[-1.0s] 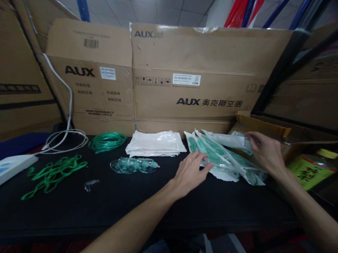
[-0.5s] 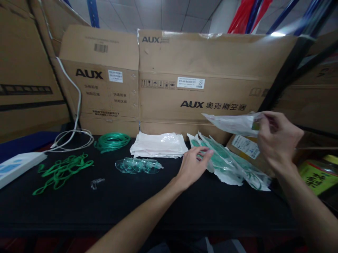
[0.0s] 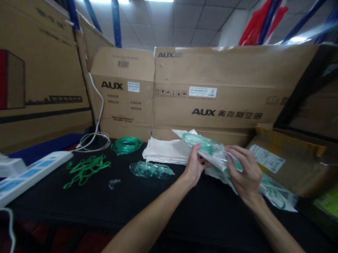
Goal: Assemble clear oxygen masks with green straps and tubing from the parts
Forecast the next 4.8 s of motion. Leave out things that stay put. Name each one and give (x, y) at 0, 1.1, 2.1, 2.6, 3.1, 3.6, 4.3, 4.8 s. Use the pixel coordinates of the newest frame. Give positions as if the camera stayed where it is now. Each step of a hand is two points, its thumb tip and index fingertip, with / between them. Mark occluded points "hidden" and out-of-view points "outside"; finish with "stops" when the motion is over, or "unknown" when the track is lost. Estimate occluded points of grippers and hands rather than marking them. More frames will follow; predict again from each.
white and clear pouch: (209, 149) (205, 137) (207, 136) (192, 142) (178, 148) (177, 147) (173, 149) (173, 149)
clear oxygen mask: (228, 159) (220, 159) (224, 170) (229, 193) (235, 216) stops
coiled green tubing: (200, 143) (204, 135) (213, 147) (215, 165) (216, 181) (217, 182) (215, 183) (214, 185)
green elastic strap: hidden hidden (232, 177) (237, 196) (242, 215) stops
left hand: (200, 143)/(208, 146) (200, 148)/(203, 148) (187, 141)/(194, 145) unknown
right hand: (229, 155)/(226, 150) (224, 158)/(223, 156) (232, 171)/(223, 156) unknown

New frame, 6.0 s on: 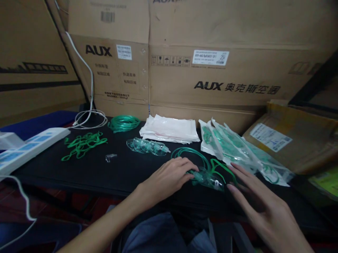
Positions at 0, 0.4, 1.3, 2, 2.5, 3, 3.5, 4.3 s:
clear oxygen mask: (209, 180) (206, 180) (212, 183) (216, 186) (212, 186) (244, 187) (238, 183) (243, 183)
coiled green tubing: (190, 159) (191, 160) (190, 164) (191, 166) (192, 167) (195, 170) (193, 168) (189, 174)
green elastic strap: (222, 169) (210, 173) (221, 187) (226, 186) (222, 186) (237, 174) (234, 191) (238, 192)
left hand: (195, 177)/(199, 173) (198, 183)/(200, 177) (189, 177)/(195, 180) (203, 188)/(202, 177) (192, 181)/(197, 182) (193, 187)/(193, 189) (194, 207)/(197, 176) (189, 200)/(186, 192)
right hand: (230, 188)/(227, 168) (204, 185)/(199, 172) (203, 183)/(197, 181) (213, 188)/(205, 182) (207, 185)/(200, 183) (243, 196)/(233, 183) (238, 170)/(229, 169) (245, 169)/(234, 171)

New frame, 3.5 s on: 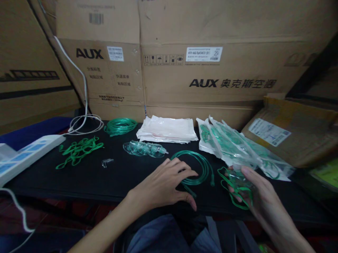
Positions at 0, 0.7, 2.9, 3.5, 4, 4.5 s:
clear oxygen mask: (239, 183) (244, 182) (238, 180) (183, 168) (178, 168) (183, 171)
coiled green tubing: (192, 169) (188, 175) (119, 123) stops
green elastic strap: (235, 191) (240, 191) (234, 188) (187, 184) (176, 179) (184, 184)
left hand: (195, 209)/(197, 177) (190, 202)/(186, 194) (113, 115)/(110, 113) (180, 175)/(179, 180) (172, 166)/(171, 171) (177, 177)/(177, 186)
right hand: (238, 169)/(229, 168) (245, 168)/(235, 170) (242, 172)/(234, 169) (182, 163)/(173, 163) (188, 167)/(183, 163) (186, 169)/(180, 163)

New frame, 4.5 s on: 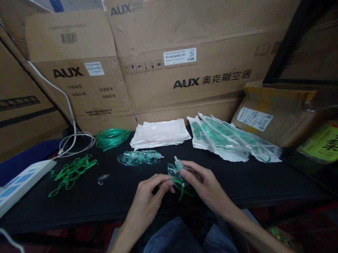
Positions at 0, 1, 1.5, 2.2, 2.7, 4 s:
clear oxygen mask: (178, 174) (175, 178) (179, 171) (178, 177) (179, 177) (185, 166)
green elastic strap: (181, 187) (177, 209) (167, 211) (165, 210) (165, 215) (73, 173)
left hand: (173, 181)/(175, 190) (173, 183)/(171, 198) (173, 185)/(172, 193) (174, 184)/(173, 192) (173, 186)/(169, 198) (129, 204)/(126, 215)
right hand: (180, 171)/(174, 166) (181, 186)/(173, 185) (187, 170)/(190, 174) (175, 192)/(182, 170) (177, 190)/(179, 171) (181, 180)/(190, 163)

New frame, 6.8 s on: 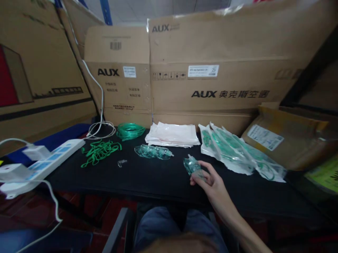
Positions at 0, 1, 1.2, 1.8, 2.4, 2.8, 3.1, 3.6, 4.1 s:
clear oxygen mask: (193, 167) (191, 172) (193, 171) (193, 178) (197, 177) (197, 179) (197, 182) (193, 177) (192, 183)
small metal nose clip: hidden (184, 179) (186, 174) (187, 177) (190, 173) (190, 175) (189, 175) (185, 173) (179, 167)
right hand: (192, 171)/(195, 162) (188, 179)/(189, 164) (191, 175)/(193, 165) (189, 177)/(187, 173) (192, 175)/(187, 169) (193, 175)/(187, 171) (193, 173)/(189, 171) (190, 182)/(187, 172) (186, 184)/(184, 180)

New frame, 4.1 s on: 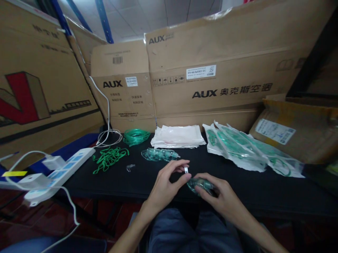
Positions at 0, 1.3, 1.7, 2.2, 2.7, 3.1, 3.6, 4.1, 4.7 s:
clear oxygen mask: (201, 186) (174, 148) (173, 153) (172, 155) (171, 152) stops
pouch with green mask kit: (275, 159) (275, 159) (275, 159) (275, 159) (275, 159) (275, 159) (271, 150) (252, 125) (195, 131)
left hand: (189, 175)/(189, 165) (165, 154)/(167, 148) (167, 155)/(168, 151) (166, 154)/(167, 151) (166, 153)/(166, 148) (162, 149)/(163, 149) (163, 150)/(164, 151) (194, 140)/(204, 142) (180, 127)/(188, 125)
right hand: (195, 187)/(192, 183) (179, 152)/(176, 145) (176, 157)/(172, 148) (173, 157)/(169, 150) (173, 157)/(170, 142) (246, 152)/(233, 145) (292, 144)/(281, 144) (275, 123)/(269, 111) (217, 158)/(216, 152)

